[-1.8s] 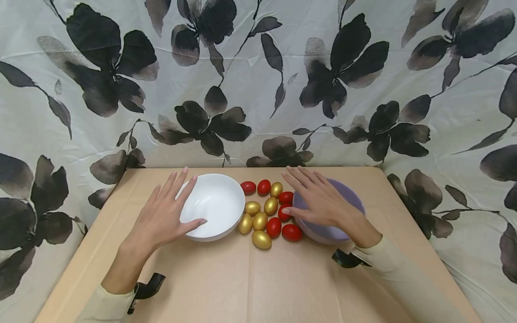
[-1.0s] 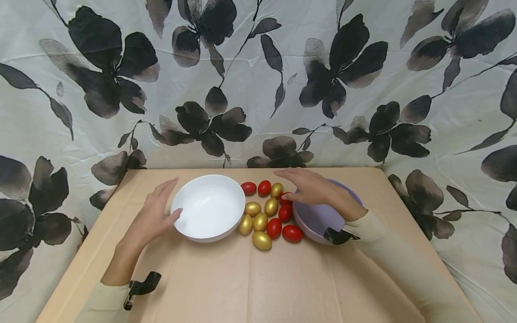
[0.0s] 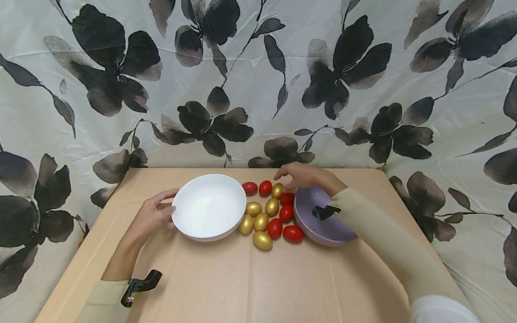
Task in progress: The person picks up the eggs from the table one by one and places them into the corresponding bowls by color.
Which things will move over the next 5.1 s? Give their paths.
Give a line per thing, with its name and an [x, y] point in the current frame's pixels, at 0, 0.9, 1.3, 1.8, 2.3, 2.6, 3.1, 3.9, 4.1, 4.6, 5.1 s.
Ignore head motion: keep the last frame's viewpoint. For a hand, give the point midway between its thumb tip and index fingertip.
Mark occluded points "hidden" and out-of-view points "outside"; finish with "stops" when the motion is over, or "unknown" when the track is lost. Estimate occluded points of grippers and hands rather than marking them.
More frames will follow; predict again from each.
gold egg: [278, 190] [277, 190] [277, 190] [276, 191] [277, 189] [278, 185] [278, 182] [271, 181] [268, 182] [259, 187] [247, 193]
right hand: [278, 185] [275, 190] [274, 191] [273, 193] [275, 192] [276, 187] [277, 184] [268, 183] [266, 183] [257, 189] [245, 195]

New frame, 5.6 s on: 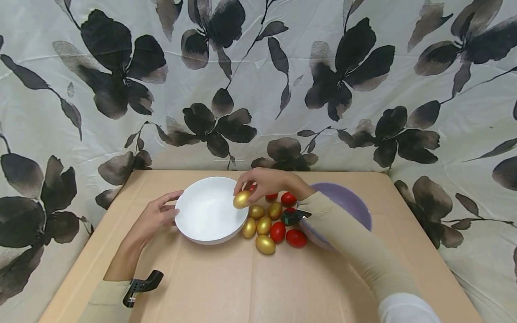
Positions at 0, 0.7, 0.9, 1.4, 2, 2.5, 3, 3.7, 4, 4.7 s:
gold egg: [242, 199] [231, 208] [228, 210] [226, 214] [223, 218] [222, 224] [218, 215] stops
right hand: [238, 201] [227, 211] [224, 213] [223, 215] [220, 220] [220, 224] [223, 216] [235, 213] [242, 214] [254, 222]

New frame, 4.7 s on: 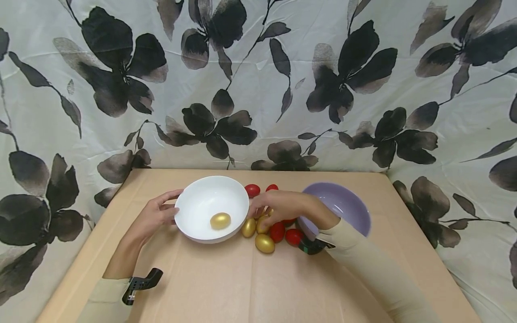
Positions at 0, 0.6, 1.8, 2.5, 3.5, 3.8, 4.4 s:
gold egg: [265, 243] [265, 243] [258, 256] [255, 261] [257, 252] [257, 243] [255, 229]
right hand: [253, 227] [256, 243] [249, 256] [248, 271] [252, 259] [252, 251] [249, 233]

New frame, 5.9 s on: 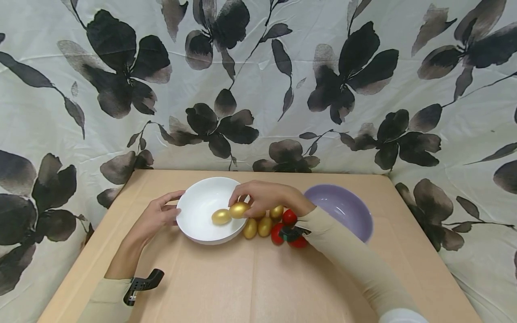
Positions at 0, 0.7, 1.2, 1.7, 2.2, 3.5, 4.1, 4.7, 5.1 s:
gold egg: [239, 210] [232, 213] [230, 216] [229, 218] [229, 219] [227, 208] stops
right hand: [236, 213] [229, 216] [226, 218] [226, 220] [226, 223] [243, 207] [257, 205] [269, 206] [273, 208]

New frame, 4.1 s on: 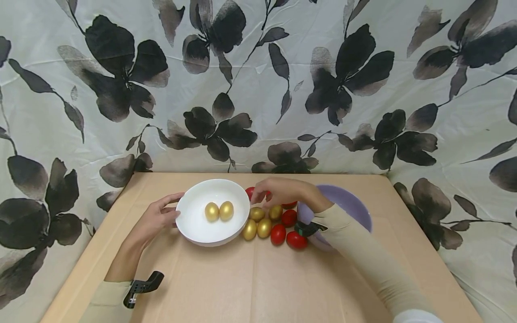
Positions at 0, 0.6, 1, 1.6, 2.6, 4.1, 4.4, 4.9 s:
gold egg: [275, 213] [275, 213] [275, 213] [274, 213] [273, 211] [271, 203] [269, 202] [265, 200]
right hand: [255, 207] [267, 208] [271, 210] [272, 214] [271, 215] [269, 204] [268, 202] [264, 202]

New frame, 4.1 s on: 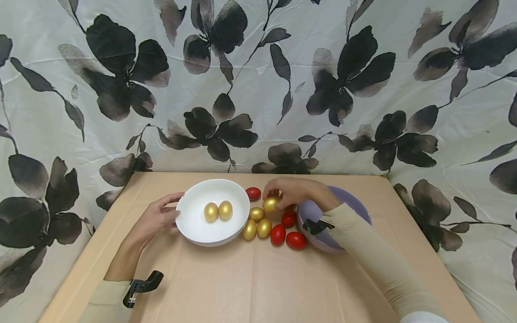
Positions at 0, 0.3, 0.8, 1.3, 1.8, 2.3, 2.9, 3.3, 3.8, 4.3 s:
gold egg: [271, 204] [269, 202] [265, 201] [260, 199] [255, 201] [250, 202] [243, 205] [240, 208] [235, 212] [232, 215]
right hand: [269, 205] [269, 203] [264, 202] [258, 202] [253, 202] [248, 205] [240, 208] [237, 211] [231, 214] [228, 217]

